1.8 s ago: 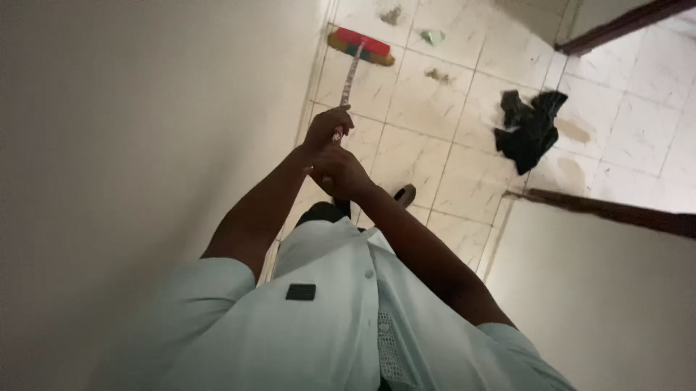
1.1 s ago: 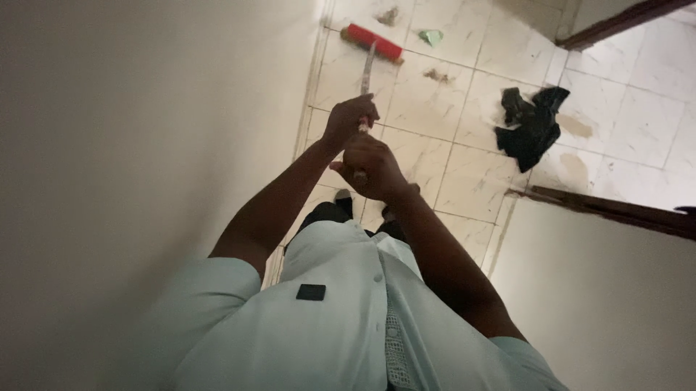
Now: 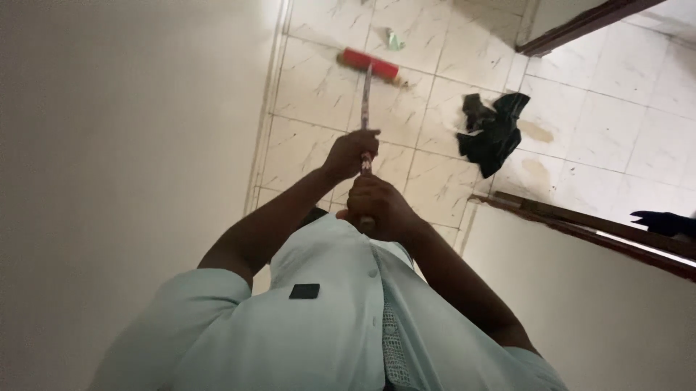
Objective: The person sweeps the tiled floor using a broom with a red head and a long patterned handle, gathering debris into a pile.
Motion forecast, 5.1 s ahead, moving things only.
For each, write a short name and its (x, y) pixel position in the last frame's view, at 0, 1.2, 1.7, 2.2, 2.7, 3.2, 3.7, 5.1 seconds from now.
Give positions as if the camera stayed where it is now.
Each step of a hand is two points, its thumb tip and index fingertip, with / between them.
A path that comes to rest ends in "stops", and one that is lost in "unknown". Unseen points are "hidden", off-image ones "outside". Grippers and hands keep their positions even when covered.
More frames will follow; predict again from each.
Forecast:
broom with red head and patterned handle: (365, 111) (412, 88) (439, 83) (464, 142) (521, 152) (510, 162) (504, 120) (468, 146)
left hand: (370, 152)/(371, 152) (404, 130)/(401, 132) (430, 125)/(429, 127) (448, 183)/(448, 181) (493, 189)/(492, 189) (492, 196)/(490, 195) (479, 151)/(474, 150) (443, 174)/(454, 172)
right hand: (339, 217)/(368, 215) (387, 178)/(401, 181) (410, 182)/(426, 188) (461, 246)/(472, 247) (515, 264)/(533, 270) (520, 256)/(538, 260) (482, 208)/(494, 210) (464, 249)/(484, 251)

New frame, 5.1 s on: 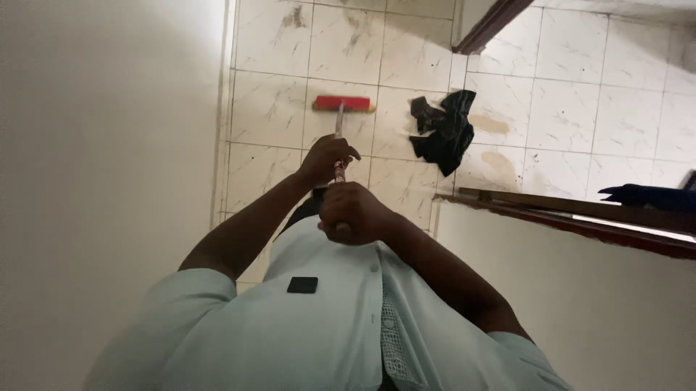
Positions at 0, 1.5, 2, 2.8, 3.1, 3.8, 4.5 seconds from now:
broom with red head and patterned handle: (338, 130) (271, 148) (208, 157) (178, 106) (147, 123) (153, 73) (183, 82)
left hand: (344, 165)/(353, 161) (294, 171)/(296, 171) (244, 183)/(246, 179) (219, 133)/(222, 125) (206, 150)/(207, 134) (194, 112)/(193, 112) (211, 113)/(214, 111)
right hand: (325, 226)/(343, 225) (249, 240)/(259, 239) (175, 252)/(186, 256) (139, 186)/(146, 189) (104, 206)/(114, 208) (121, 167)/(130, 167) (153, 130)/(163, 129)

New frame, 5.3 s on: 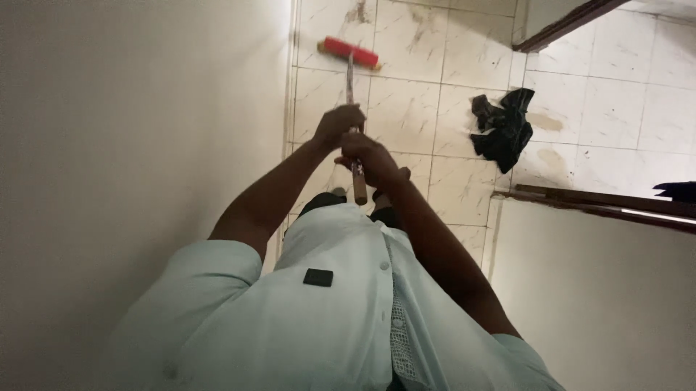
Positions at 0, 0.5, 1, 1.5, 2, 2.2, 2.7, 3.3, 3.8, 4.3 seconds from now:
broom with red head and patterned handle: (350, 93) (372, 80) (400, 29) (464, 28) (449, 19) outside outside (497, 64) (493, 45) (527, 53)
left hand: (361, 132)/(357, 127) (369, 126)/(370, 125) (398, 72)/(397, 71) (467, 78)/(463, 74) (446, 81)/(447, 73) (440, 62)/(440, 58) (495, 54)/(493, 47) (500, 117)/(499, 115) (492, 100)/(492, 93) (523, 106)/(526, 106)
right hand: (338, 162)/(353, 159) (363, 156)/(375, 154) (397, 96)/(404, 89) (480, 98)/(498, 87) (462, 91)/(475, 87) (454, 67)/(468, 64) (514, 56)/(528, 52) (516, 141)/(524, 139) (493, 120)/(495, 111) (544, 118)/(556, 114)

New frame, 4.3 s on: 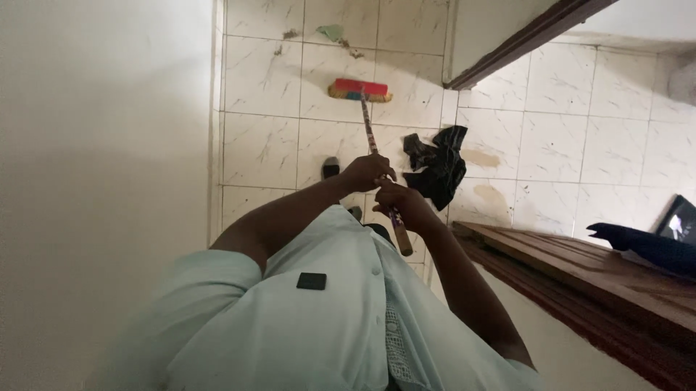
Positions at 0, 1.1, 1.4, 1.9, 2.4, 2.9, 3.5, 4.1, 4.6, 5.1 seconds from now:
broom with red head and patterned handle: (370, 137) (374, 128) (375, 109) (390, 60) (390, 52) (425, 102) (444, 106) (498, 151) (472, 103) (450, 92)
left hand: (386, 181)/(390, 179) (382, 176)/(381, 177) (379, 155)/(376, 154) (399, 111)/(399, 109) (394, 100)/(399, 97) (436, 158)/(442, 151) (439, 148)/(440, 147) (492, 196)/(494, 192) (454, 138)/(460, 136) (429, 132)/(436, 130)
right hand: (374, 210)/(385, 206) (368, 203)/(383, 204) (367, 181)/(379, 180) (390, 143)/(402, 95) (396, 107)/(399, 122) (539, 206)/(510, 222) (525, 208)/(504, 221) (620, 272)/(585, 267) (561, 190)/(524, 184) (494, 155)/(478, 162)

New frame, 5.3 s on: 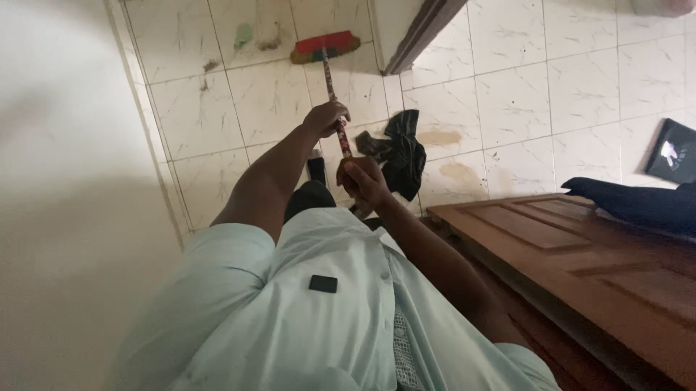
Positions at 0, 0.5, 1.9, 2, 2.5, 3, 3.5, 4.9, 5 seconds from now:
broom with red head and patterned handle: (331, 93) (310, 58) (299, 52) (295, 58) (299, 50) (291, 53) (284, 40) (352, 54) (352, 50)
left hand: (347, 119)/(350, 118) (331, 96)/(332, 88) (314, 87)/(316, 85) (315, 94)/(313, 91) (317, 94)/(318, 90) (314, 82)/(311, 79) (320, 88)/(326, 77) (373, 116)/(382, 104) (376, 104)/(380, 96)
right hand: (349, 163)/(344, 184) (325, 106)/(313, 136) (301, 82)/(306, 73) (307, 82)/(311, 72) (295, 75)/(305, 56) (288, 67)/(303, 40) (270, 125)/(287, 137) (379, 164)/(394, 166) (374, 154)/(388, 156)

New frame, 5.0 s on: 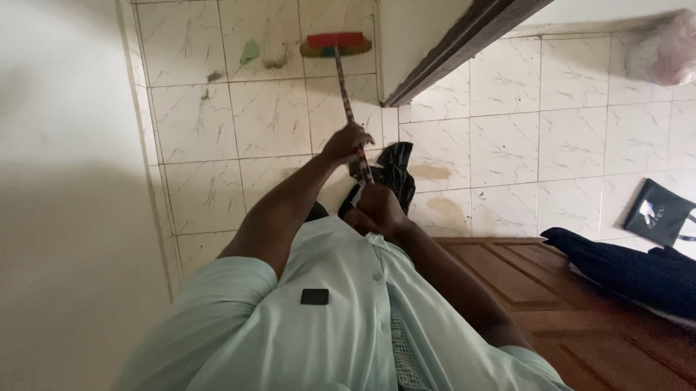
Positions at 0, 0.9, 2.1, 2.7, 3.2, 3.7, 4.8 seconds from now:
broom with red head and patterned handle: (346, 102) (269, 138) (224, 131) (188, 136) (206, 117) (177, 135) (133, 151)
left hand: (366, 147)/(371, 141) (302, 174)/(308, 166) (264, 161)/(266, 159) (245, 162)/(248, 159) (246, 144)/(247, 145) (234, 159)/(240, 157) (186, 173)/(185, 170)
right hand: (353, 211)/(367, 214) (265, 251)/(286, 248) (205, 237)/(228, 240) (162, 249)/(190, 249) (185, 221)/(205, 224) (144, 258)/(171, 256) (113, 282)/(133, 275)

